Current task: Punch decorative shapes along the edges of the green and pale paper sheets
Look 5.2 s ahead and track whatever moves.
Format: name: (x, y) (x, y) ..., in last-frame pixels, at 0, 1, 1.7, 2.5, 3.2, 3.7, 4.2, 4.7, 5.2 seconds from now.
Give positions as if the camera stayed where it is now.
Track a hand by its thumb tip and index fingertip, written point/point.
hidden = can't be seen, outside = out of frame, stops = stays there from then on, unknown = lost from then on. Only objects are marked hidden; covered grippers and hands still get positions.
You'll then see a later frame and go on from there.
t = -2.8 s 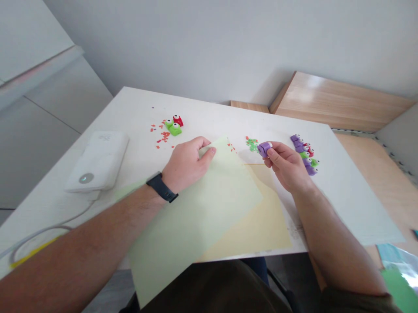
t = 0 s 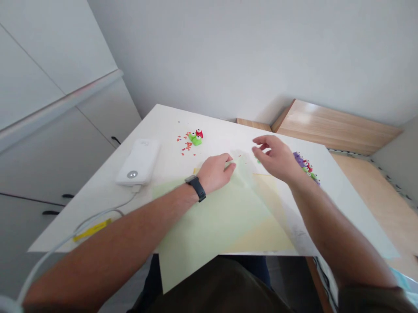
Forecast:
green craft punch: (197, 141) (222, 124) (279, 166) (277, 172) (274, 170) (282, 166) (276, 164) (267, 159) (264, 152)
left hand: (235, 164)/(232, 165) (236, 166)/(234, 167) (234, 164)/(229, 165) (238, 171)/(231, 175) stops
right hand: (255, 148)/(255, 143) (221, 127)/(227, 125) (281, 157)/(277, 162) (269, 172)/(268, 176) (266, 169)/(264, 172) (274, 160)/(273, 164) (267, 159)/(266, 162) (257, 155)/(256, 159) (255, 147)/(256, 151)

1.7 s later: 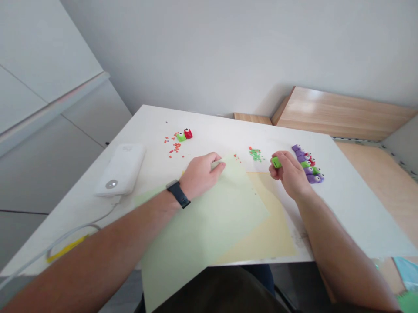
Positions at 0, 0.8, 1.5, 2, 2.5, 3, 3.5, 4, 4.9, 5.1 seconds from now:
green craft punch: (276, 163) (272, 170) (269, 168) (277, 163) (271, 161) (260, 156) (258, 149) (245, 162) (259, 151) (269, 151)
left hand: (225, 164)/(221, 165) (229, 172)/(223, 176) stops
right hand: (277, 153)/(274, 158) (263, 171)/(263, 175) (260, 167)/(259, 170) (269, 157)/(269, 161) (261, 156)/(260, 159) (249, 153)/(249, 157) (247, 143)/(250, 148) (241, 150)/(242, 156) (258, 140)/(261, 145) (264, 140)/(267, 145)

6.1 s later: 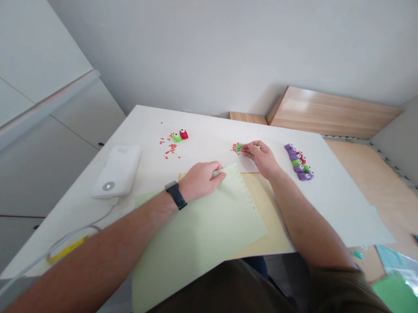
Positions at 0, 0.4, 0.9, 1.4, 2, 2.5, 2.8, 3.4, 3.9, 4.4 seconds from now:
light green paper sheet: (197, 230) (197, 230) (197, 231) (197, 231) (197, 231) (198, 229) (196, 228) (196, 229) (196, 229) (195, 219)
green craft punch: (257, 148) (251, 149) (258, 149) (244, 152) (259, 150) (262, 150) (263, 150) (258, 151) stops
left hand: (225, 174)/(220, 178) (225, 175)/(221, 177) (225, 175)/(221, 178) (225, 175)/(221, 178) (225, 175)/(221, 178) (225, 174)/(221, 177) (224, 171)/(219, 174) (225, 173)/(220, 177) (224, 173)/(219, 176) (222, 166)/(217, 168)
right hand: (248, 142)/(250, 147) (243, 145)/(244, 149) (249, 142)/(252, 146) (239, 144)/(241, 147) (256, 140)/(259, 145) (259, 140)/(261, 145) (264, 142)/(261, 146) (259, 145)/(258, 147) stops

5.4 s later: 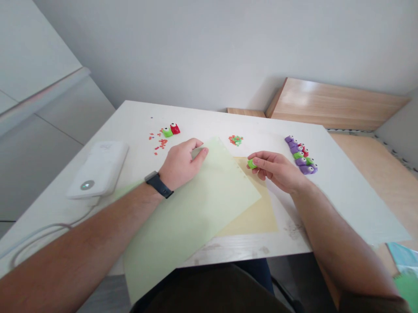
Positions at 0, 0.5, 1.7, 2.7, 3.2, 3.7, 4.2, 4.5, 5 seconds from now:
green craft punch: (251, 163) (249, 169) (248, 173) (247, 174) stops
right hand: (253, 160)/(249, 161) (250, 166)/(247, 168) (248, 169)/(246, 170) (246, 174)/(243, 172) (244, 180)/(242, 174) (245, 182)/(243, 175) stops

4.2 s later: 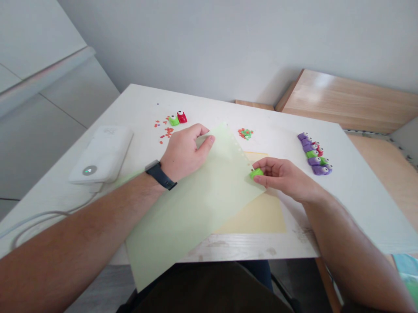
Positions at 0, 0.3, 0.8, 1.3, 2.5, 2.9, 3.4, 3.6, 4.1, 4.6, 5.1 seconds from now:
left hand: (212, 139)/(208, 140) (212, 139)/(208, 140) (212, 139)/(209, 140) (213, 139)/(209, 140) (213, 140)/(209, 141) (212, 140)/(209, 141) (220, 145)/(214, 124) (250, 178)/(244, 152) (256, 183)/(256, 169) (256, 183)/(254, 172) (256, 180)/(252, 170)
right hand: (253, 178)/(252, 171) (253, 179)/(252, 170) (251, 180)/(253, 171) (250, 179)/(253, 171) (249, 177)/(267, 172) stops

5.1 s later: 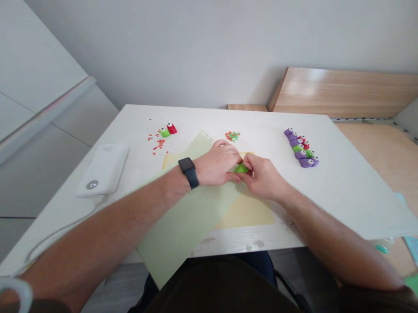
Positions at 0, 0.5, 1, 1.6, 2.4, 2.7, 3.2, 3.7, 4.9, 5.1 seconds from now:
light green paper sheet: (184, 204) (184, 207) (188, 211) (192, 216) (192, 223) stops
green craft punch: (241, 169) (240, 167) (243, 166) (245, 158) (244, 145) (247, 141) (244, 140) (249, 137) (252, 137) (245, 138)
left hand: (243, 178)/(239, 170) (241, 180)/(241, 158) unknown
right hand: (241, 175)/(250, 172) (239, 175)/(249, 172) (241, 172)/(253, 168) (243, 162)/(255, 160) (244, 140)/(248, 139) (240, 140)/(245, 137) (241, 137)/(240, 139) (246, 133)/(250, 134) (242, 136)/(247, 135) (238, 136)/(244, 135)

